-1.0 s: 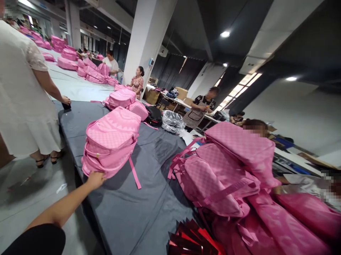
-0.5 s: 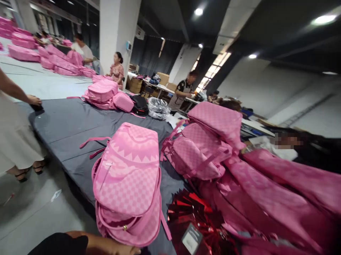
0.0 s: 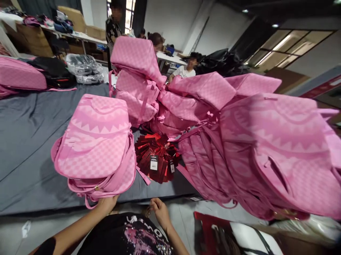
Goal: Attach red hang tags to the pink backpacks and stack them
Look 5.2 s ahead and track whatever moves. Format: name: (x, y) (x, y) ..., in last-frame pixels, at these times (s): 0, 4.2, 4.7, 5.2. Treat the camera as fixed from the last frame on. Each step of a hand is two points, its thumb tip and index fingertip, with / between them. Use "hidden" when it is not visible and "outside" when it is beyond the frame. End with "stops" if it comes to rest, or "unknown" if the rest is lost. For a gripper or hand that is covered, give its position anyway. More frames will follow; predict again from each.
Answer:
stack of pink checkered backpacks: (97, 147) (112, 152) stops
left hand: (116, 196)/(118, 193) (171, 157)/(170, 158) unknown
right hand: (151, 199)/(149, 204) (171, 151)/(171, 156) (175, 147)/(172, 152) (196, 198)/(195, 200)

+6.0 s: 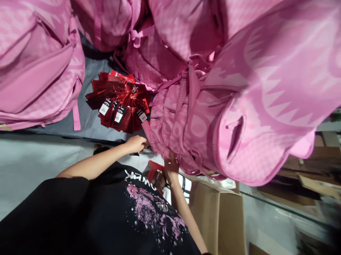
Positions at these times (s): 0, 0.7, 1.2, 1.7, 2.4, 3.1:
red hang tag with barcode label: (135, 152) (133, 140) hidden hidden (157, 148) (169, 142)
left hand: (145, 147)/(147, 148) (153, 145)/(157, 145) (153, 142)/(155, 143) unknown
right hand: (167, 157)/(166, 153) (174, 157)/(171, 155) (173, 154)/(170, 154) (173, 153)/(170, 153) (172, 152)/(168, 156) (171, 151)/(169, 152)

